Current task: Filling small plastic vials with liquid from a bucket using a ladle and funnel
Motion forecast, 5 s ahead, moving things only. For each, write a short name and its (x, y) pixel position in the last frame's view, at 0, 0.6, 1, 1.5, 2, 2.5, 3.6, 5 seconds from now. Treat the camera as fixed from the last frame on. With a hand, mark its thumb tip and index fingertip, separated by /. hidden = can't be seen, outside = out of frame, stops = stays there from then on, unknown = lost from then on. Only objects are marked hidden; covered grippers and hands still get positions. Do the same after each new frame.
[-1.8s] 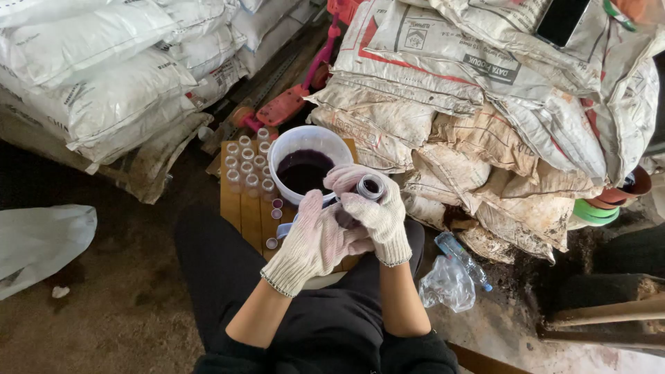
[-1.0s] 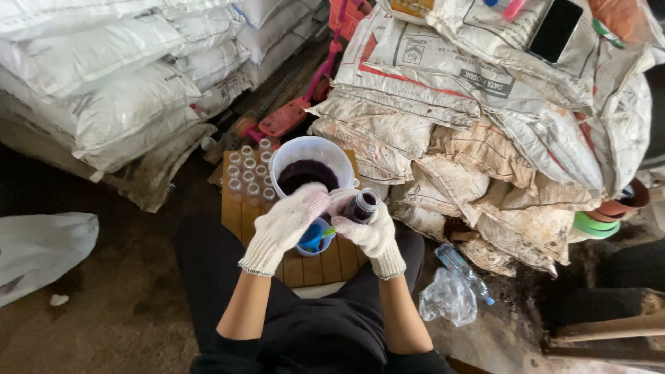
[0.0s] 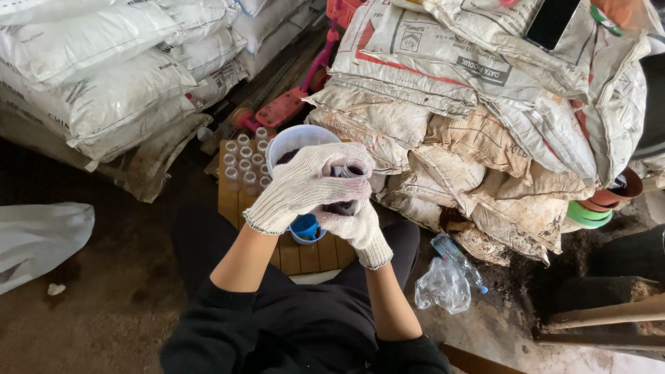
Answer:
small plastic bottle of dark liquid: (347, 185) (338, 182) (341, 179) (350, 185) (356, 183) (349, 185) (357, 202) (357, 219)
left hand: (360, 198)/(366, 177) (359, 183)/(359, 166) (369, 193)/(365, 173) (373, 212)/(366, 184) (362, 219)/(365, 201) (366, 216)/(353, 195) (381, 239)/(367, 202) (351, 222)/(362, 229)
right hand: (318, 222)/(320, 200) (320, 223)/(317, 222) (325, 228)/(324, 218) (333, 234)/(331, 209) (337, 239)/(338, 213) (375, 199)/(376, 180) (341, 215)/(332, 194) (343, 236)/(329, 214)

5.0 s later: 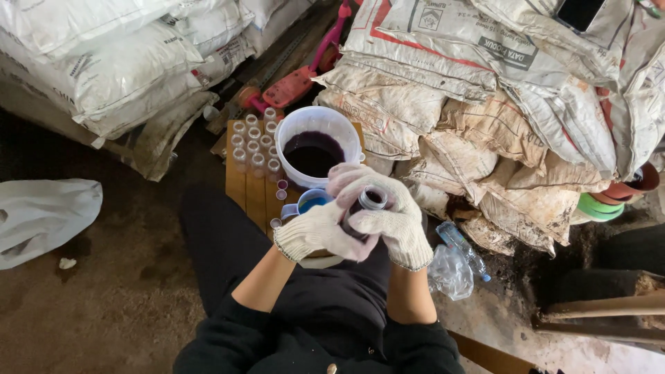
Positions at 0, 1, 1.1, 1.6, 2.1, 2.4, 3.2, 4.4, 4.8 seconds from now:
small plastic bottle of dark liquid: (366, 208) (355, 188) (359, 189) (360, 195) (367, 204) (370, 233) (366, 209) (372, 221) (389, 219)
left hand: (359, 210)/(370, 218) (337, 198)/(334, 187) (350, 204)/(342, 192) (367, 228)/(367, 180) (358, 235)/(365, 172) (357, 234)/(362, 175) (321, 241)/(325, 201) (361, 242)/(351, 216) (353, 221)/(358, 218)
right hand: (353, 225)/(338, 201) (338, 192)/(329, 171) (337, 191)/(330, 166) (338, 196)/(336, 171) (341, 201)/(343, 186) (339, 203)/(344, 190) (329, 208)/(340, 200) (338, 218)/(349, 211) (342, 218)/(354, 210)

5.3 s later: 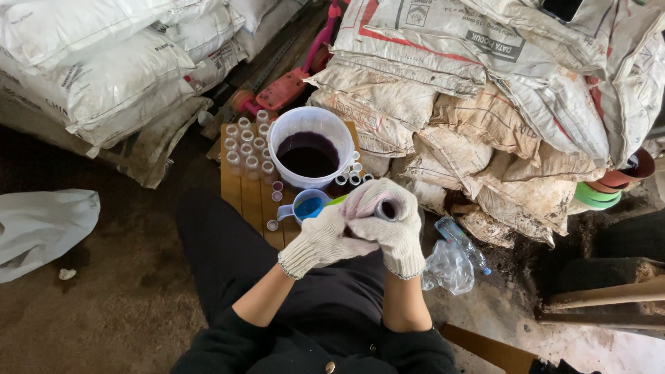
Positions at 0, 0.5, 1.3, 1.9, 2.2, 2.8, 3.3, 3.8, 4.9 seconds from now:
small plastic bottle of dark liquid: (380, 214) (374, 228) (355, 201) (358, 219) (354, 208) (351, 225) (366, 220) (381, 197) (361, 220)
left hand: (373, 250)/(372, 204) (360, 267)/(365, 235) (358, 239)/(362, 194) (352, 240)/(352, 212) (360, 243)/(351, 198) (333, 219)/(345, 224) (361, 253)/(363, 216) (380, 219)/(374, 200) (351, 228)/(351, 217)
right hand: (335, 220)/(345, 209) (338, 227)/(347, 214) (321, 207)/(325, 197) (321, 211)/(328, 200) (320, 218)/(329, 205) (324, 230)/(333, 215) (336, 217)/(344, 202) (365, 193)/(374, 179) (349, 219)/(360, 209)

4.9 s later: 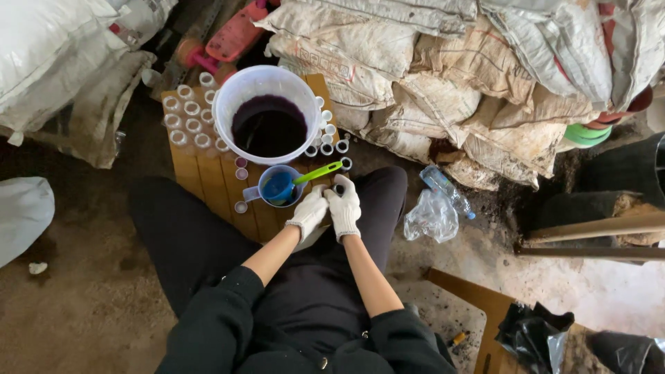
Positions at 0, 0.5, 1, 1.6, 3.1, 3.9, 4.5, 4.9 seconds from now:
small plastic bottle of dark liquid: (337, 192) (326, 187) (325, 180) (323, 177) (326, 164) stops
blue funnel: (277, 187) (277, 187) (277, 187) (277, 187) (277, 187) (277, 187) (276, 179) (274, 173)
left hand: (327, 201)/(327, 187) (331, 204)/(320, 179) (330, 197)/(316, 176) (325, 191)/(319, 181) (323, 208)/(321, 200) (247, 190)/(249, 178) (263, 185)/(264, 180) (265, 190)/(266, 182)
right hand: (325, 189)/(337, 177) (327, 189)/(337, 177) (326, 183)/(329, 177) (330, 176)/(331, 165) (314, 188)/(323, 182) (287, 191)/(287, 181) (290, 190)/(288, 179) (275, 194)/(280, 183)

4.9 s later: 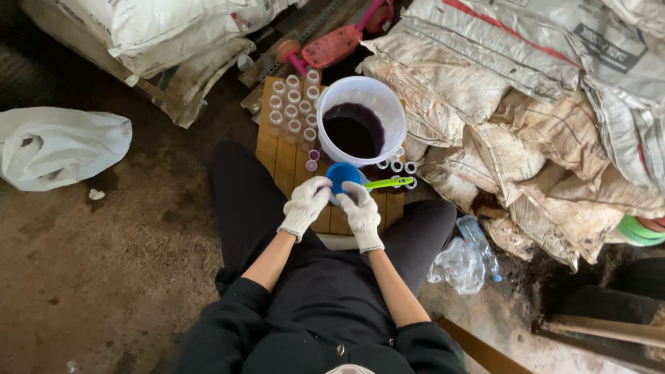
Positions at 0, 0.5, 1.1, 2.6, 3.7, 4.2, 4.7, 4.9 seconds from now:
empty clear plastic bottle: (276, 122) (276, 122) (277, 119) (294, 161) hidden hidden hidden hidden
blue funnel: (343, 178) (342, 178) (343, 180) (301, 148) (288, 147) stops
green ladle: (387, 184) (387, 184) (387, 184) (387, 184) (362, 183) (356, 193) stops
left hand: (329, 190)/(331, 183) (280, 132)/(275, 125) (287, 124)/(276, 122) (296, 163)/(294, 156) (333, 183)/(318, 169) (328, 187)/(318, 165) (321, 191)/(312, 190) (321, 189)/(313, 194)
right hand: (337, 197)/(343, 189) (336, 202)/(340, 191) (338, 203)/(341, 193) (314, 172)/(313, 161) (382, 177)/(384, 176) (371, 191)/(372, 184) (370, 200)/(369, 195) (377, 202)/(376, 200)

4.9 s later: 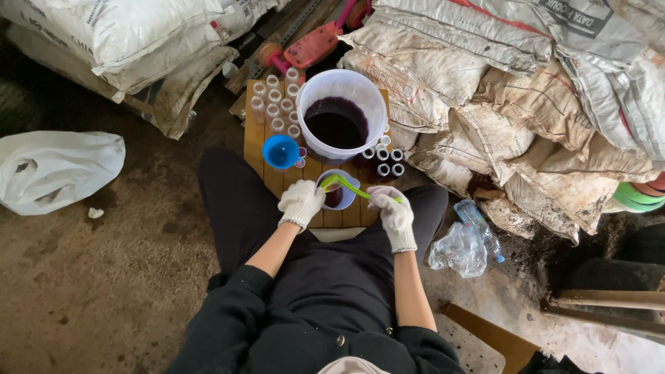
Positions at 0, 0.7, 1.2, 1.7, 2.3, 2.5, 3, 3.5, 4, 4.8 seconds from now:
translucent measuring cup: (337, 190) (360, 157) (348, 118) (337, 90) (338, 99) stops
green ladle: (352, 188) (386, 168) (385, 126) (390, 78) (371, 94) (374, 95) (366, 101) (367, 105) (375, 88) (374, 94)
left hand: (320, 190)/(313, 195) (343, 150)/(321, 169) (335, 101)/(313, 123) (320, 83)/(306, 88) (323, 82)/(311, 86) (321, 80)/(314, 79) (318, 84)/(308, 88) stops
right hand: (375, 197)/(374, 195) (417, 158)/(407, 164) (429, 132)/(426, 141) (431, 92)/(418, 95) (385, 81)/(378, 83) (377, 84)/(373, 87) (375, 86)/(370, 93) (366, 89)/(364, 102) (367, 86)/(363, 92) (365, 92)/(362, 97)

